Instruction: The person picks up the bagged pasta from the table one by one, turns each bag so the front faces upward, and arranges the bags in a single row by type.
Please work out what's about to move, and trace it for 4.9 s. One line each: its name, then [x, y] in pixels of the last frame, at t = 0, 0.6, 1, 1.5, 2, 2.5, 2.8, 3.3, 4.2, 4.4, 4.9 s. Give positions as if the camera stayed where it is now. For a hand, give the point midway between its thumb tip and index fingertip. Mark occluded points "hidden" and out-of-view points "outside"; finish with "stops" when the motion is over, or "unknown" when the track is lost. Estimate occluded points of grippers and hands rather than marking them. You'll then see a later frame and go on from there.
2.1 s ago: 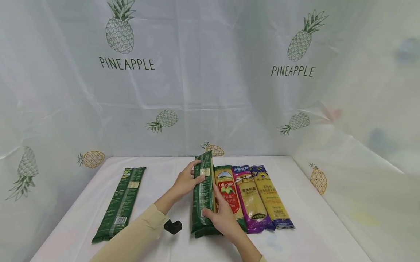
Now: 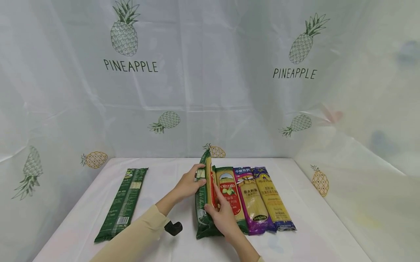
green Olivoilà spaghetti bag: [206, 190] [205, 187] [206, 189] [207, 189] [207, 189] [206, 187] [206, 186] [207, 189] [196, 194] [191, 196] [185, 198]
left hand: [206, 174] [202, 173] [201, 173] [203, 172] [206, 175] [203, 172] [201, 171] [202, 172] [194, 172] [190, 174] [184, 177]
right hand: [210, 195] [214, 192] [212, 193] [211, 194] [208, 195] [209, 192] [215, 191] [214, 192] [200, 195] [194, 197] [187, 200]

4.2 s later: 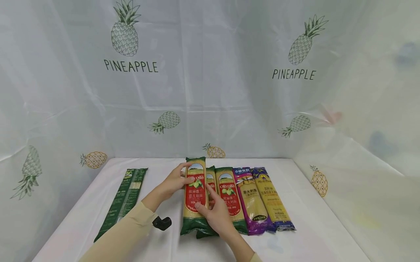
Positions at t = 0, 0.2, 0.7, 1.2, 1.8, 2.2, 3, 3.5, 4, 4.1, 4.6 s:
green Olivoilà spaghetti bag: [196, 194] [191, 196] [184, 198] stops
left hand: [194, 172] [190, 175] [184, 178] [184, 181] [185, 182] [186, 182] [184, 183] [170, 177] [134, 169] [129, 171] [123, 179]
right hand: [200, 195] [194, 197] [187, 201] [186, 203] [186, 203] [187, 203] [187, 204] [181, 208] [157, 210] [151, 211] [125, 216]

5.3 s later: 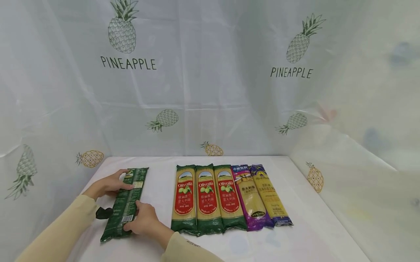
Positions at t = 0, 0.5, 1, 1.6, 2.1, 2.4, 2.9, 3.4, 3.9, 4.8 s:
green Olivoilà spaghetti bag: [127, 202] [141, 195] [183, 193] [203, 190] [204, 190] [206, 191] [205, 192] stops
left hand: [127, 180] [140, 172] [176, 166] [193, 163] [200, 165] [205, 168] [205, 172] [203, 173] stops
right hand: [127, 217] [145, 210] [188, 208] [211, 195] stops

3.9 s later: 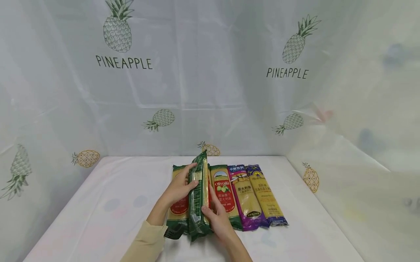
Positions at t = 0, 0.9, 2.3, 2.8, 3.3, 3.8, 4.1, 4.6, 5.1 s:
green Olivoilà spaghetti bag: [199, 194] [199, 195] [204, 192] [201, 191] [200, 190] [200, 192] [198, 192] [189, 196] [170, 198]
left hand: [198, 173] [200, 176] [202, 172] [200, 174] [194, 172] [197, 172] [196, 170] [186, 169] [170, 171]
right hand: [207, 196] [206, 195] [208, 196] [204, 196] [210, 193] [207, 198] [205, 197] [195, 199] [176, 205]

